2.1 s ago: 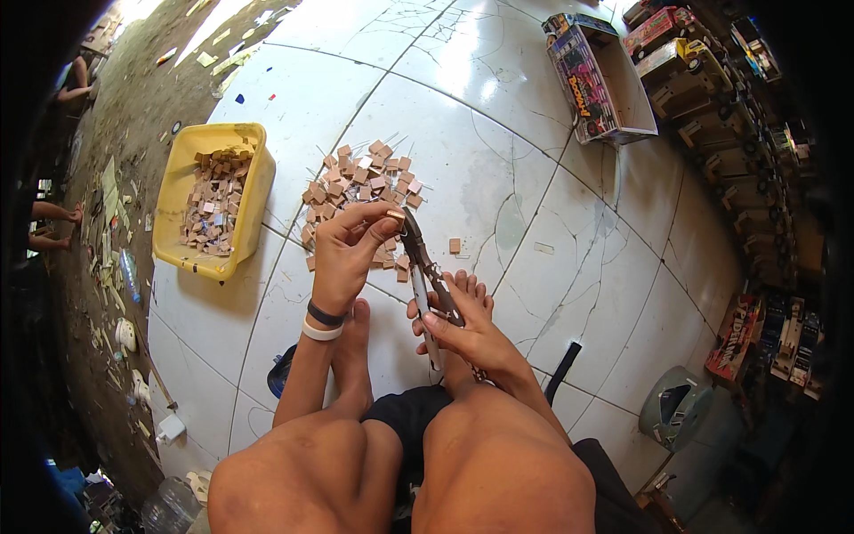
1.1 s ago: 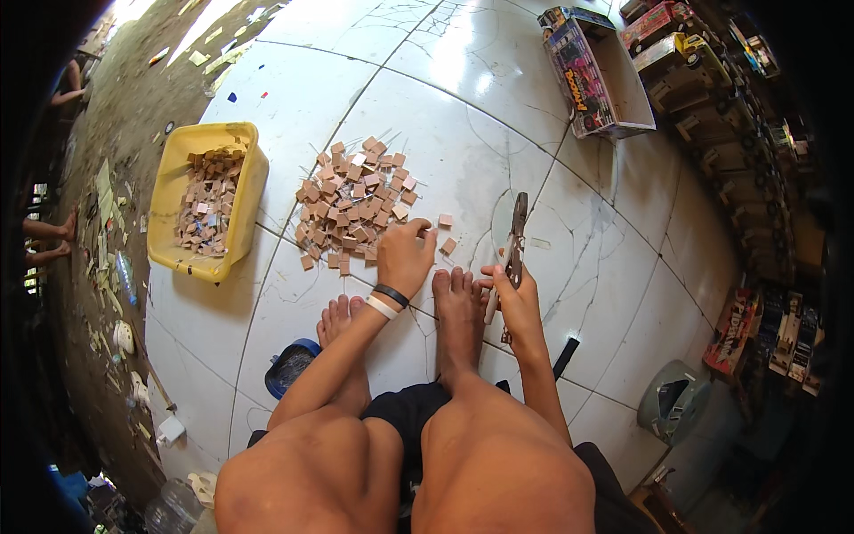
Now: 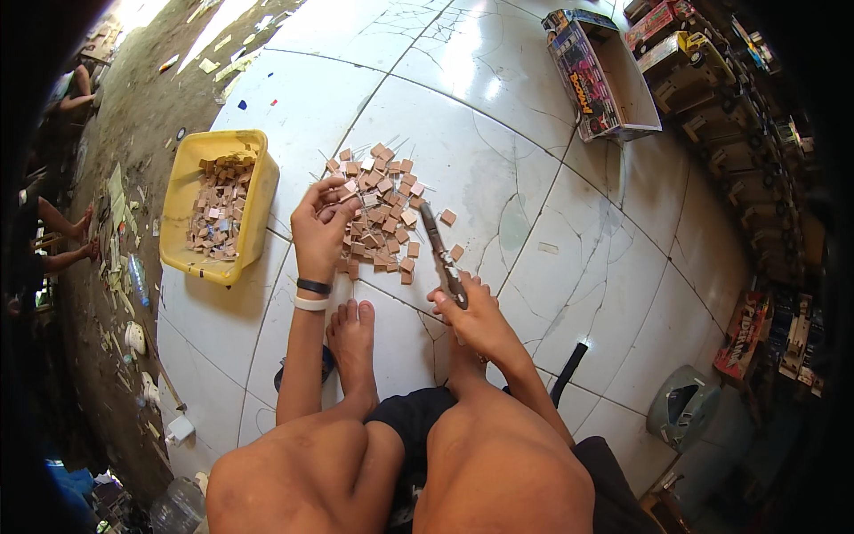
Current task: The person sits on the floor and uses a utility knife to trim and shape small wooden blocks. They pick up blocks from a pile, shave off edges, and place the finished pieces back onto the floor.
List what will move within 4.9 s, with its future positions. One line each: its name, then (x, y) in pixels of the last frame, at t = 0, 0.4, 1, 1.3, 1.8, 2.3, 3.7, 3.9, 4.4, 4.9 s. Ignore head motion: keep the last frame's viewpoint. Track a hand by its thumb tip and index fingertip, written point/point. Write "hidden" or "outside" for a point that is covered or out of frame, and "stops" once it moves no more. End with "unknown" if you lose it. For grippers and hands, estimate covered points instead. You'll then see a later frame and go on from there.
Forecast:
metal locking pliers: (442, 256) (421, 257) (423, 257) (423, 257) (416, 254) (410, 239) (415, 262) (414, 263) (413, 266) (403, 282)
small square wooden block: (334, 196) (377, 205) (381, 211) (382, 210) (378, 204) hidden (360, 208) (359, 210) stops
left hand: (354, 197)/(347, 186) (379, 212)/(376, 200) (380, 217)/(382, 203) (380, 218)/(384, 204) (378, 208)/(378, 193) (99, 268)/(99, 255) (351, 211)/(361, 214) (348, 212)/(359, 217) (361, 214)/(370, 208) (357, 221)/(372, 208)
right hand: (433, 297)/(437, 284) (416, 301)/(425, 274) (418, 302)/(432, 271) (416, 302)/(427, 270) (427, 301)/(432, 252) (404, 282)/(412, 261) (411, 308)/(417, 256) (418, 307)/(421, 252) (415, 311)/(420, 257) (416, 330)/(388, 314)

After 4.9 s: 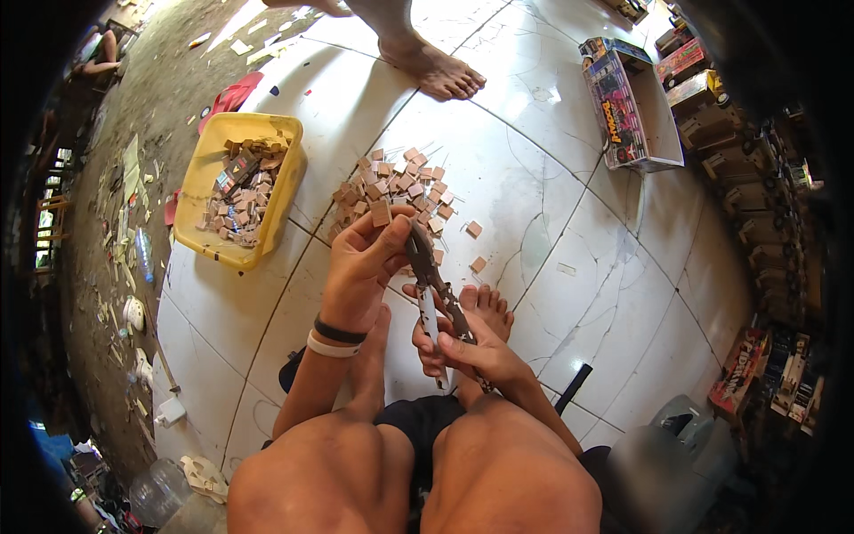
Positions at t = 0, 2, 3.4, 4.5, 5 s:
metal locking pliers: (432, 288) (447, 284) (556, 273) (541, 273) (531, 279)
small square wooden block: (382, 214) (415, 226) (501, 231) stops
small blue nail container: (290, 372) (290, 372) (312, 363) (245, 373) (245, 373)
left hand: (395, 222)/(408, 211) (412, 231)/(417, 218) (321, 383)/(295, 338) (447, 205)/(443, 194) (374, 260)/(384, 236)
right hand: (443, 337)/(412, 319) (439, 327)/(427, 315) (539, 300)/(550, 285) (527, 295)/(539, 277) (517, 292)/(526, 277)

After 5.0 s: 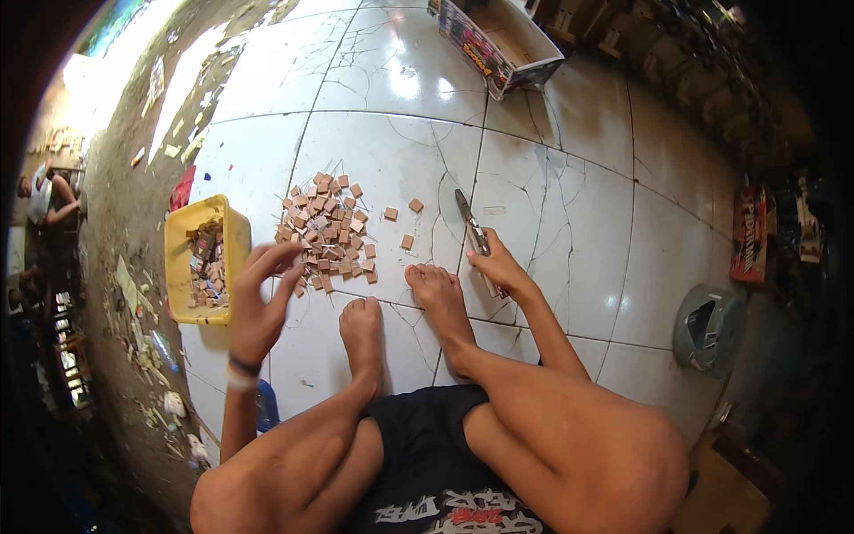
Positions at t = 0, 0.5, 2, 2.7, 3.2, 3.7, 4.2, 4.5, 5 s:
metal locking pliers: (476, 235) (507, 237) (443, 269) (422, 269) (418, 263) (425, 250) (429, 265) (425, 270) (419, 269)
small square wooden block: (299, 256) hidden (398, 238) (379, 230) (377, 222) (370, 221) (374, 235) stops
left hand: (295, 273)/(296, 252) (133, 368)/(128, 353) (391, 243)/(393, 235) (377, 231)/(376, 221) (379, 223)/(376, 212) (370, 222)/(370, 215) (367, 232)/(370, 231) (375, 235)/(375, 233) (381, 237)/(376, 229)
right hand: (466, 253)/(474, 236) (495, 248)/(497, 248) (446, 298)/(445, 257) (425, 306)/(425, 259) (423, 297)/(424, 255) (434, 284)/(432, 237) (440, 298)/(432, 247) (439, 303)/(429, 255) (435, 298)/(423, 247)

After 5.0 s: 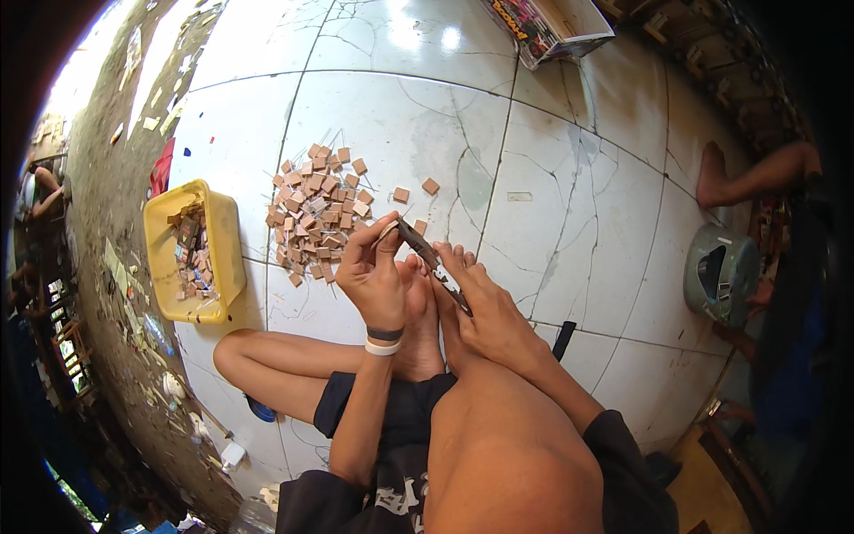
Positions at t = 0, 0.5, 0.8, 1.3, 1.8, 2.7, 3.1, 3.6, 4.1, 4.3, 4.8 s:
small square wooden block: (388, 227) (356, 225) (380, 234) (383, 240) (383, 241) (377, 227) (370, 210) (390, 213) (397, 215) stops
left hand: (392, 230)/(387, 220) (353, 226)/(356, 220) (368, 231)/(372, 227) (373, 236)/(375, 232) (375, 237)/(376, 234) (381, 230)/(398, 211) (354, 214)/(365, 201) (385, 218)/(387, 205) (391, 218)/(394, 206) stops
right hand: (452, 299)/(441, 243) (456, 294)/(449, 238) (451, 302)/(440, 248) (454, 303)/(442, 248) (454, 302)/(443, 248) (453, 318)/(436, 300) (450, 305)/(440, 255) (445, 299)/(442, 257) (446, 303)/(445, 253) (447, 305)/(447, 251) (452, 306)/(443, 281)

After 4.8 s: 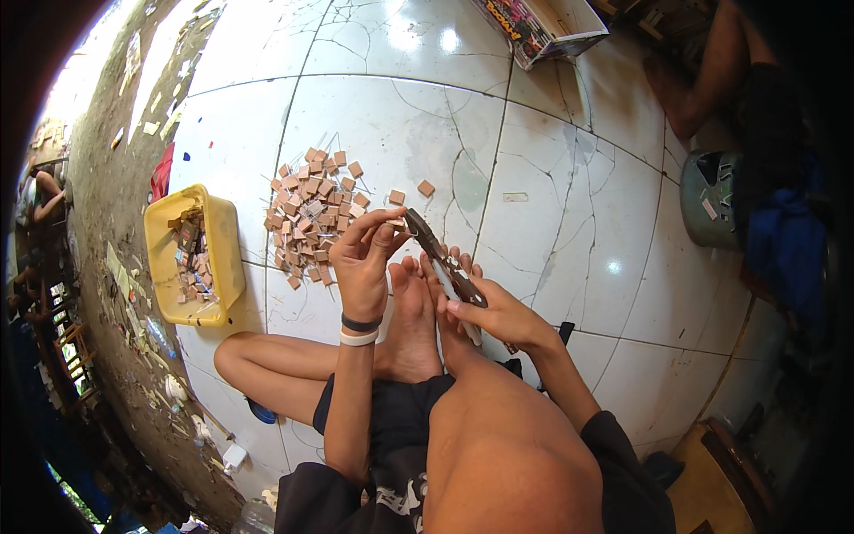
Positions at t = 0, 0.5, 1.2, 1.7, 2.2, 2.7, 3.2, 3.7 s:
metal locking pliers: (443, 264) (460, 258) (498, 244) (461, 243) (449, 249) (448, 247) (445, 252) (430, 245)
small square wooden block: (395, 222) (411, 229) (419, 210) stops
small square wooden block: hidden hidden hidden (390, 196) (412, 207) (410, 208) (401, 203) (391, 205)
left hand: (387, 226)/(392, 211) (406, 227)/(408, 215) (357, 171)/(351, 161) (385, 194)/(383, 187) (407, 206)/(403, 201) (405, 206)/(402, 202) (404, 206)/(402, 192) (389, 204)/(389, 192)
right hand: (448, 307)/(440, 283) (464, 291)/(471, 276) (485, 265)/(486, 251) (458, 276)/(463, 250) (446, 282)/(453, 252) (448, 279)/(455, 247) (442, 288)/(439, 264) (439, 275)/(445, 237)

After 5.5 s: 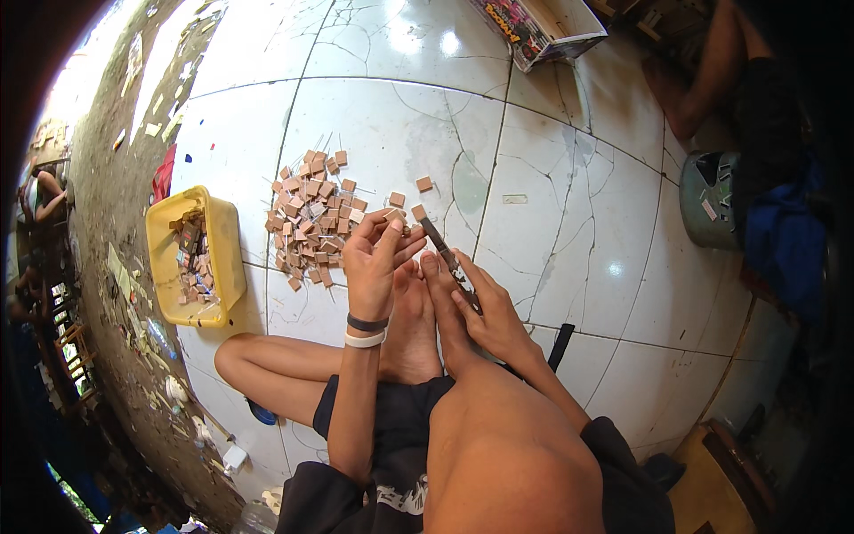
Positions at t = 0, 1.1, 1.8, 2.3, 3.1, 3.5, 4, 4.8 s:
metal locking pliers: (451, 264) (463, 267) (457, 270) (460, 277) (493, 252) (486, 250) (483, 246) (478, 245)
small square wooden block: (396, 218) (383, 210) (416, 222) (423, 230) (417, 213) stops
left hand: (396, 220)/(400, 215) (379, 217)/(388, 206) (416, 227)/(421, 215) (425, 236)/(429, 225) (356, 204)/(356, 185) (341, 189)/(348, 168) (343, 183)/(345, 175) (375, 172)/(369, 163)
right hand: (457, 296)/(457, 249) (460, 296)/(449, 276) (458, 304)/(445, 294) (454, 307)/(450, 304) (479, 275)/(483, 262) (474, 275)/(479, 259) (474, 271)/(478, 255) (478, 273)/(483, 243)

